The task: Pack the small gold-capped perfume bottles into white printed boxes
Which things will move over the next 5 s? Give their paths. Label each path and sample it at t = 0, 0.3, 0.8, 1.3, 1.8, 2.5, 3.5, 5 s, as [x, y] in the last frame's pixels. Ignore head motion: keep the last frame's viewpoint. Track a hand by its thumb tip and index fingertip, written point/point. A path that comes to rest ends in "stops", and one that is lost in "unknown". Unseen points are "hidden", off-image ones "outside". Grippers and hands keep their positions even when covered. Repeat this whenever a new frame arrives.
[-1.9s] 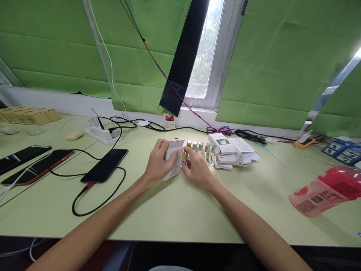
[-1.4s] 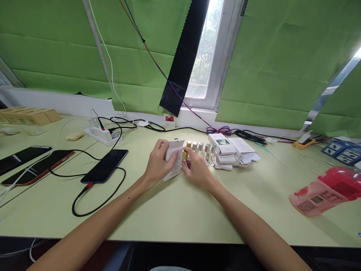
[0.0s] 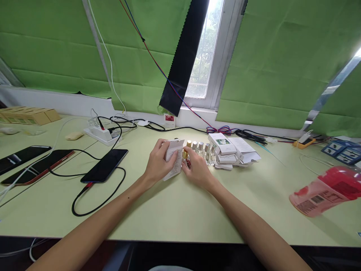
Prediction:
left hand: [175, 151]/[174, 149] [175, 151]/[174, 149] [176, 151]/[175, 149] [175, 151]/[174, 150] [176, 151]/[175, 149] [175, 150]/[174, 150] [174, 150]/[171, 153] [176, 153]/[172, 156]

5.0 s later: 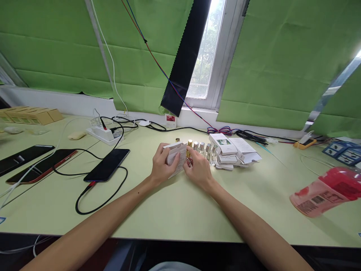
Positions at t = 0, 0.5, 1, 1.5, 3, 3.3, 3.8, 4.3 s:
gold-capped pink perfume bottle: [189, 160] [190, 160] [191, 158] [190, 161] [189, 156] [195, 151] [199, 150] [197, 154]
left hand: [178, 153]/[174, 156] [177, 153]/[174, 158] [166, 149]/[172, 159] [178, 157]/[174, 159] [169, 151]/[167, 156] [174, 153]/[173, 155] [181, 156]/[178, 152] [188, 161]/[183, 153]
right hand: [187, 161]/[185, 148] [188, 162]/[185, 148] [188, 160]/[187, 149] [190, 161]/[188, 150] [191, 154]/[194, 145] [198, 147]/[203, 142] [206, 145]/[212, 140] [201, 147]/[208, 144]

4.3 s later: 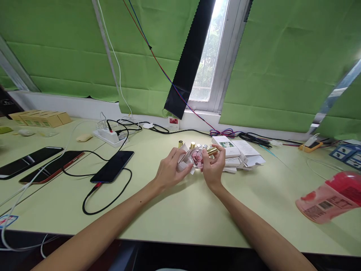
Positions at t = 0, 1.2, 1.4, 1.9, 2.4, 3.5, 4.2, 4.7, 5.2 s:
left hand: [191, 163]/[187, 155] [196, 172]/[196, 156] [196, 173]/[199, 159] [194, 174]/[201, 161] [194, 174]/[192, 151] [188, 176]/[188, 154] stops
right hand: [204, 149]/[211, 147] [204, 151]/[211, 150] [201, 152]/[209, 151] [200, 153]/[208, 151] [199, 153]/[205, 150] [196, 156]/[202, 152] [194, 164]/[198, 153] [192, 161]/[197, 156] [192, 161]/[196, 156]

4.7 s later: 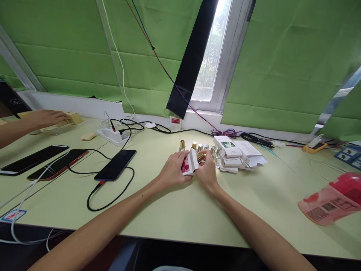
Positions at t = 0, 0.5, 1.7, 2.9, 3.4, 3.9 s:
right hand: [194, 160]/[199, 155] [194, 160]/[198, 156] [194, 162]/[196, 157] [194, 161]/[193, 158] stops

